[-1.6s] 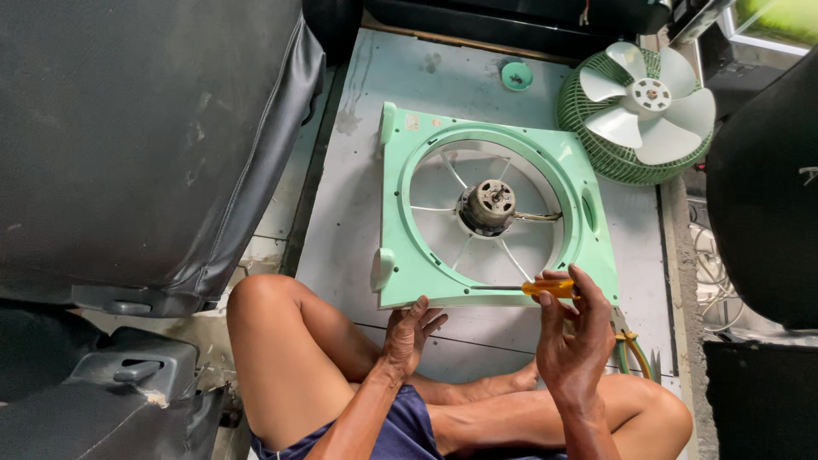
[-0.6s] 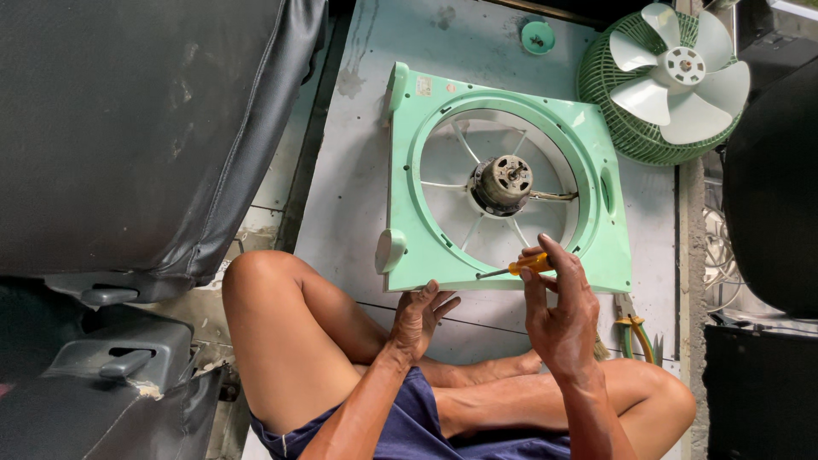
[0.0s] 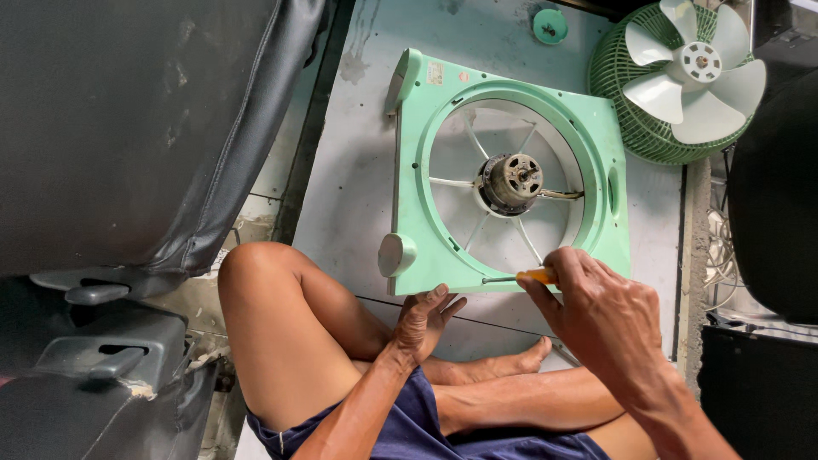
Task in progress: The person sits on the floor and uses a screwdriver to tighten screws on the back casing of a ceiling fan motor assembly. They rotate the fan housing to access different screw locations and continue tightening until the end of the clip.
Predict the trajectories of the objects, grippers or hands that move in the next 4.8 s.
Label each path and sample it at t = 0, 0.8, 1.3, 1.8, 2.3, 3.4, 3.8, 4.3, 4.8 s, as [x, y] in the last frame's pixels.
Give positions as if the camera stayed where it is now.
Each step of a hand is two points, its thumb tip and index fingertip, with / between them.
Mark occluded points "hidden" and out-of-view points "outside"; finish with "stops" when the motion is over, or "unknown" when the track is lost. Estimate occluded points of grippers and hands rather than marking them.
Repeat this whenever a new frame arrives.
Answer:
mint green fan housing with motor: [509, 183] [509, 185] [512, 182] [510, 181] [509, 180] [503, 165] [508, 168] [513, 174] [526, 177]
orange-handled screwdriver: [527, 277] [539, 315] [554, 322] [550, 323] [554, 320] [543, 316] [544, 314] [528, 303] [551, 289]
left hand: [446, 288]/[432, 306] [383, 251]/[357, 238] [444, 239]/[424, 238] [442, 241]/[419, 236] [442, 242]/[418, 236] [440, 240]/[417, 238] [441, 241]/[417, 238] [441, 230]/[412, 231] [442, 209]/[414, 213]
right hand: [523, 280]/[560, 279] [540, 323]/[559, 327] [554, 335]/[577, 338] [568, 338]/[560, 328] [554, 322]/[580, 337] [562, 339]/[549, 318] [565, 327]/[555, 300] [532, 319]/[543, 325] [545, 296]/[564, 265]

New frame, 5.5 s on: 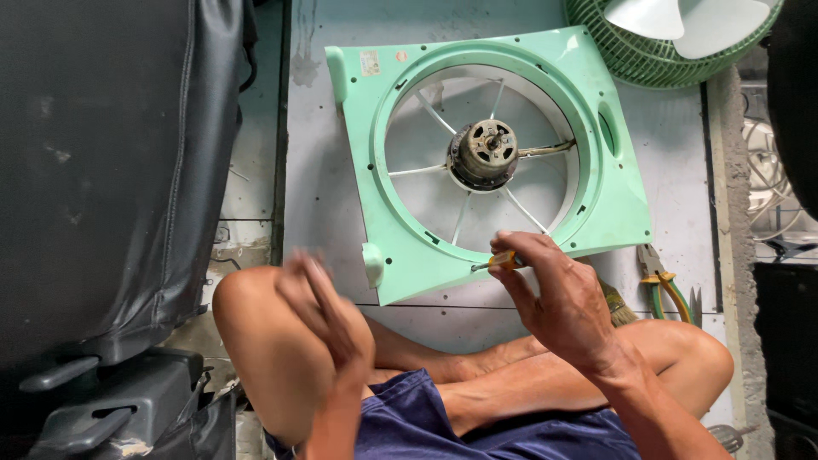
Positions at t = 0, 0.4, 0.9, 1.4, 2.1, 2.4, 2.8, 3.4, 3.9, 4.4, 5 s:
mint green fan housing with motor: [486, 161] [487, 164] [485, 161] [482, 157] [482, 157] [481, 156] [479, 157] [479, 155] [481, 149] [474, 148] [473, 153]
orange-handled screwdriver: [498, 261] [496, 261] [477, 251] [472, 249] [476, 251] [477, 251] [468, 251] [484, 247] [601, 305] [584, 294] [580, 289]
left hand: [325, 274]/[306, 253] [467, 297]/[449, 272] [449, 282]/[435, 260] [448, 281]/[433, 260] [447, 283]/[433, 261] [447, 285]/[434, 261] [445, 282]/[430, 259] [444, 287]/[432, 265] [409, 256]/[437, 238] [418, 241]/[435, 242] [406, 249]/[425, 249]
right hand: [496, 265]/[496, 232] [501, 256]/[496, 224] [479, 250]/[478, 206] [475, 253]/[471, 214] [494, 252]/[475, 220] [485, 255]/[487, 218] [491, 248]/[461, 224] [528, 246]/[492, 223] [474, 290]/[472, 234] [465, 275]/[459, 244] [459, 278]/[459, 251]

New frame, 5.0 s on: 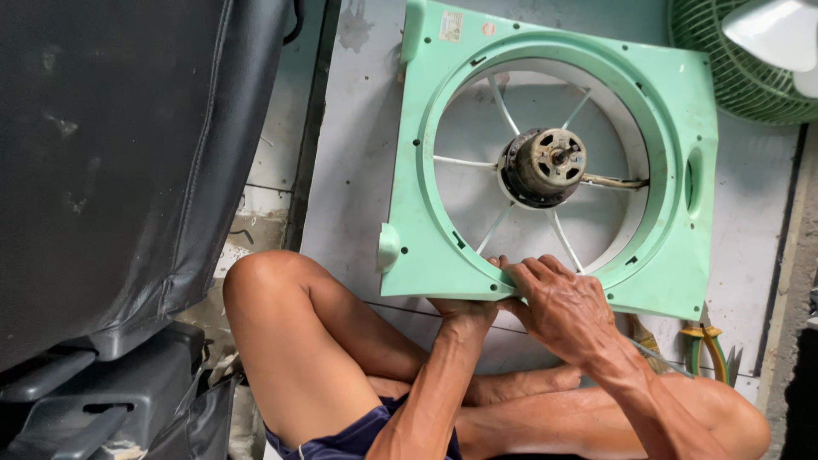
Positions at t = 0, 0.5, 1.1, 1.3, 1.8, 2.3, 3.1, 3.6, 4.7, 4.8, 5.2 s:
orange-handled screwdriver: [643, 350] [682, 354] [763, 394] [742, 390] [693, 383] [669, 372] [655, 352] [630, 368] [502, 291] [499, 291] [506, 288]
left hand: [439, 255]/[461, 260] [439, 261]/[469, 266] [439, 259]/[463, 261] [439, 262]/[460, 267] [436, 247]/[453, 256] [440, 244]/[454, 253] [434, 244]/[454, 251] [431, 247]/[454, 249] [414, 272]/[435, 275] [410, 275]/[430, 278] [401, 277]/[421, 279]
right hand: [500, 305]/[505, 275] [551, 314]/[559, 293] [585, 302]/[587, 267] [742, 325]/[752, 263] [719, 422]/[742, 398] [674, 399]/[691, 370] [639, 373]/[680, 350] [633, 406]/[678, 363] [507, 310]/[511, 282] [502, 309]/[509, 282] [496, 308]/[530, 268]

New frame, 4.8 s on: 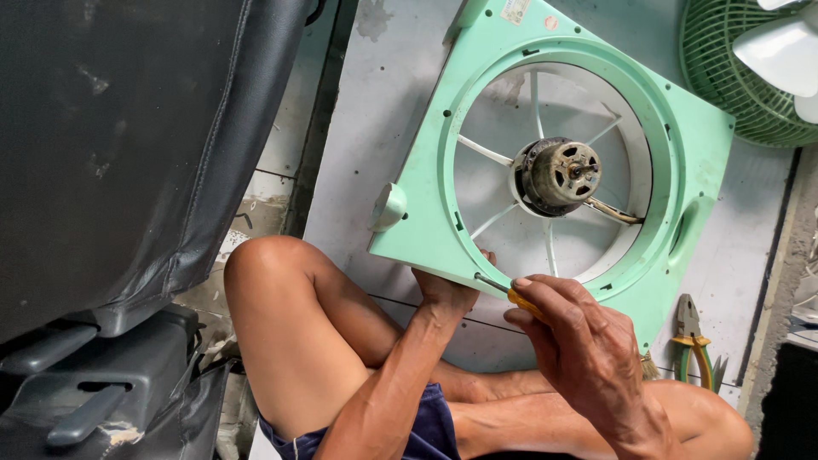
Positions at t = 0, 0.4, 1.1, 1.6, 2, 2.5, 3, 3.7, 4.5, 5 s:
orange-handled screwdriver: [514, 295] [522, 292] [517, 285] [508, 276] [511, 274] [508, 283] [506, 277] [511, 275] [529, 276] [531, 289]
left hand: [410, 273]/[431, 278] [400, 275]/[421, 278] [391, 285]/[412, 286] [381, 288]/[403, 286] [380, 285]/[401, 282] [387, 278]/[409, 276] [389, 273]/[411, 269] [389, 271]/[412, 265] [396, 263]/[422, 256] [432, 257]/[464, 248]
right hand: [515, 313]/[526, 287] [510, 312]/[548, 274] [518, 301]/[554, 291] [507, 307]/[529, 278] [557, 284]/[547, 279] [502, 302]/[523, 256] [497, 300]/[523, 269] [502, 291]/[526, 242] [562, 307]/[521, 284] [554, 310]/[528, 270]

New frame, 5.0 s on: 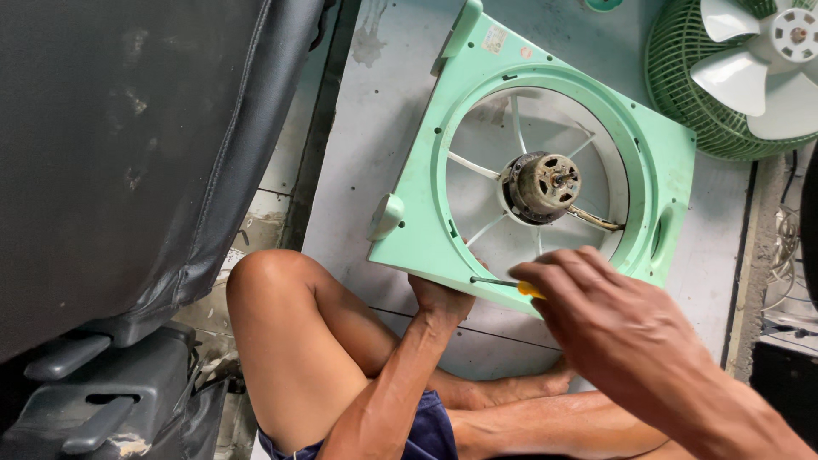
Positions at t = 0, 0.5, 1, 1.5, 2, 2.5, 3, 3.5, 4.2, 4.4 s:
mint green fan housing with motor: [538, 185] [540, 193] [543, 196] [542, 193] [548, 200] [542, 206] [530, 204] [530, 205] [536, 200] [537, 199]
orange-handled screwdriver: [524, 287] [594, 414] hidden hidden hidden [679, 356] [501, 361] [502, 369] hidden hidden
left hand: [427, 266]/[457, 257] [432, 262]/[463, 254] [435, 264]/[460, 258] [428, 265]/[459, 258] [403, 300]/[421, 294] [398, 233]/[418, 240] [408, 226]/[443, 228] [409, 220]/[443, 231] [409, 218]/[435, 238] [407, 209]/[434, 231]
right hand: [546, 306]/[521, 269] [579, 328]/[563, 285] [494, 313]/[499, 291] [490, 303]/[487, 273] [505, 324]/[514, 301] [561, 336]/[553, 288] [425, 277]/[458, 255] [427, 272]/[461, 246] [521, 370]/[505, 280] [519, 362]/[511, 278]

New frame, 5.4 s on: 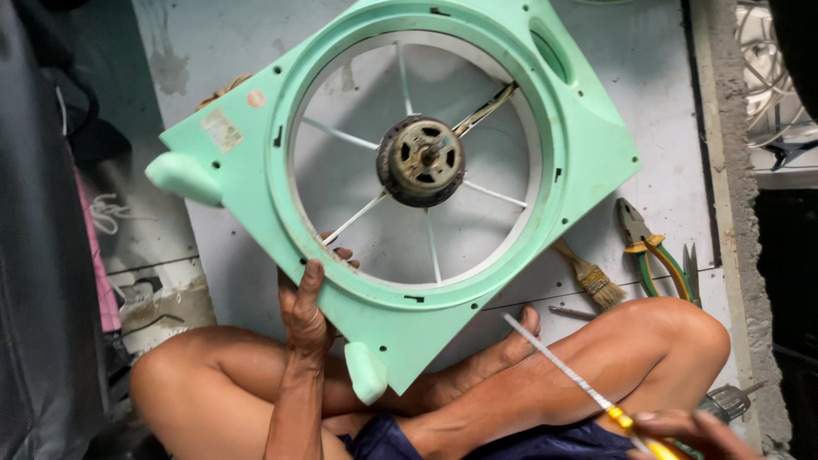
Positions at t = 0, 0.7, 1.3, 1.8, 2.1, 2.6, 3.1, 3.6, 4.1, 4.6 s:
mint green fan housing with motor: [413, 161] [420, 160] [407, 176] [397, 189] [396, 189] [395, 196] [394, 189] [392, 175] [396, 167] [402, 157]
orange-handled screwdriver: [611, 410] [566, 384] [519, 350] [537, 349] [540, 356] [551, 371] [539, 364] [537, 343] [514, 332] [502, 312]
left hand: [317, 261]/[326, 239] [327, 267]/[333, 241] [325, 279]/[323, 250] [330, 295]/[312, 265] [336, 307]/[310, 271] [338, 314]/[306, 273] [338, 307]/[302, 265] [338, 288]/[310, 261] [343, 271]/[316, 255] [342, 247]/[305, 232]
right hand: outside/[700, 402] [567, 407]/[603, 376] [582, 392]/[527, 347] [609, 391]/[549, 348] [605, 398]/[541, 348] [560, 398]/[554, 352] [561, 388]/[525, 336] [555, 360]/[529, 336] [543, 364]/[520, 332] [530, 345]/[542, 346]

